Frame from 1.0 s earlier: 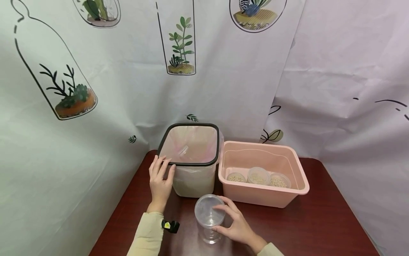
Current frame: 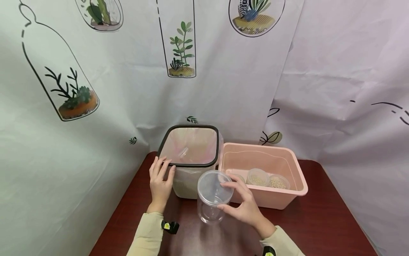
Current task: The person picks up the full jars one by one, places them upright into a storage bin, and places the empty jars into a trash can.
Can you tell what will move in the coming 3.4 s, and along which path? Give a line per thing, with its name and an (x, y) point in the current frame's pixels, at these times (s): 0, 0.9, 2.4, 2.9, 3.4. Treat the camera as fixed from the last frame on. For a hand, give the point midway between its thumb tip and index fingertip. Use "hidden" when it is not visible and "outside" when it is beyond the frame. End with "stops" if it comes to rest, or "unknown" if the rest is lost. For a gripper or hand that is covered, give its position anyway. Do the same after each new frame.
empty clear plastic jar with lid: (213, 196) (211, 161) (203, 146) (198, 151) (198, 158)
right hand: (217, 198) (224, 164) (204, 150) (200, 157) unknown

